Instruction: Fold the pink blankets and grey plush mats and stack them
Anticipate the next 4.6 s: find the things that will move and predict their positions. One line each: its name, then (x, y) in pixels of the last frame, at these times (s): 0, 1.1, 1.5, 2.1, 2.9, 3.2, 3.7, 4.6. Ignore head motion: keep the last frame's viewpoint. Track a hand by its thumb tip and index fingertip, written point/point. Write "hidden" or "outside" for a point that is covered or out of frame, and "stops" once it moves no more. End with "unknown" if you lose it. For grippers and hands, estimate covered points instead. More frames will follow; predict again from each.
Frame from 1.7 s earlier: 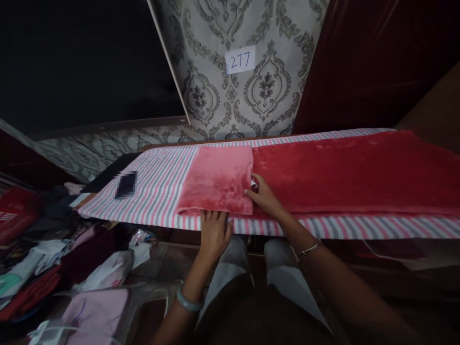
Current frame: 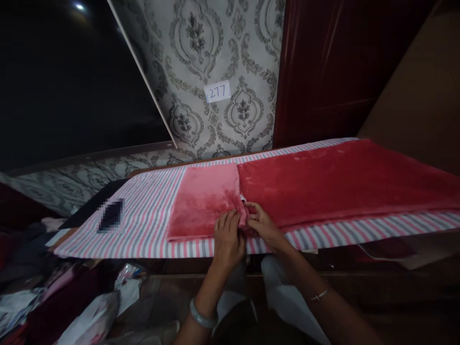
left hand: (237, 231)/(240, 214) (227, 220)/(236, 212) (230, 218)/(232, 210) (237, 227)/(243, 226) (228, 220)/(235, 210) (201, 170)/(200, 165) (206, 178)/(201, 173) (206, 176)/(199, 173)
right hand: (242, 221)/(244, 207) (238, 171)/(234, 161) unknown

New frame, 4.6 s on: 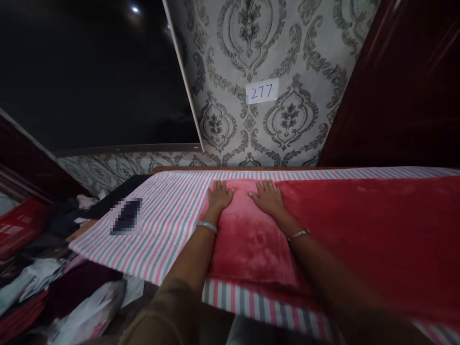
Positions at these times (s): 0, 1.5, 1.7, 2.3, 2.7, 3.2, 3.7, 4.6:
pink plush blanket: (320, 230) (320, 230) (320, 230) (320, 230) (329, 228) (310, 240) (292, 236) (255, 234)
left hand: (232, 190)/(224, 183) (225, 250)/(224, 227) (221, 246)/(223, 224) (221, 241)/(222, 220) (196, 241)/(190, 230) (199, 248)/(190, 231) (202, 251)/(199, 232) (149, 241)/(153, 230)
right hand: (250, 193)/(258, 184) (253, 275)/(248, 246) (250, 274)/(247, 244) (252, 276)/(250, 243) (264, 241)/(254, 232) (251, 186)/(248, 175) (250, 191)/(249, 186) (217, 179)/(218, 176)

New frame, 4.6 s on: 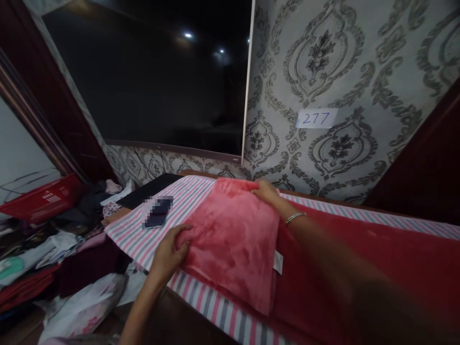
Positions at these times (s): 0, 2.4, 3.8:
pink plush blanket: (291, 264) (304, 241) (277, 238)
left hand: (188, 241)/(190, 230) (285, 258)/(285, 231) (384, 233)/(351, 214)
right hand: (254, 192)/(254, 189) outside outside/(431, 330)

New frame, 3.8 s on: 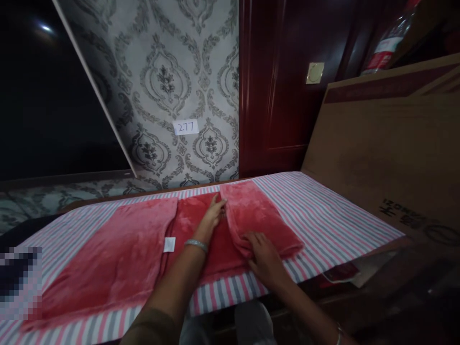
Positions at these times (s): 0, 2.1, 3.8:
left hand: (228, 199)/(220, 194) (202, 242)/(192, 219) unknown
right hand: (253, 255)/(241, 241) (270, 255)/(272, 231) (274, 256)/(266, 234)

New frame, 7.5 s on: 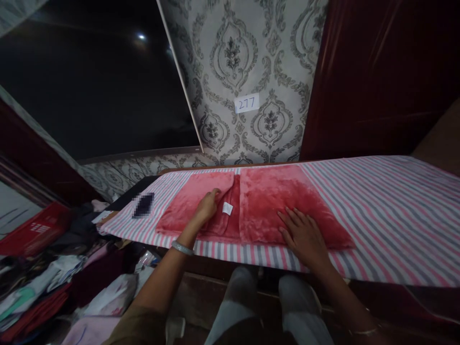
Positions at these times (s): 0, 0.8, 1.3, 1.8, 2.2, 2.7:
left hand: (212, 201)/(218, 192) (211, 205)/(218, 196) (206, 206)/(211, 195) (203, 202)/(208, 193) (213, 199)/(219, 194) (206, 208)/(211, 203)
right hand: (282, 226)/(278, 212) (269, 222)/(261, 211) (234, 220)/(226, 213) (215, 226)/(213, 212) (220, 227)/(217, 227) (222, 217)/(221, 203)

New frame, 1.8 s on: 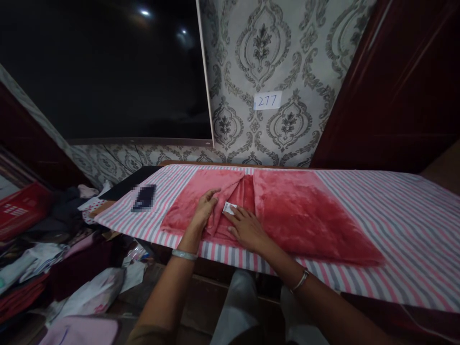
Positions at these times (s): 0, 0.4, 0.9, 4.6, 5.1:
pink plush blanket: (257, 209) (256, 208) (256, 205) (303, 209) (350, 169)
left hand: (215, 200)/(219, 190) (228, 198)/(232, 193) (218, 207)/(221, 201) (315, 163)/(311, 161) (277, 101)/(270, 89)
right hand: (228, 227)/(224, 212) (235, 229)/(229, 228) (235, 218)/(233, 202) (346, 231)/(352, 218) outside

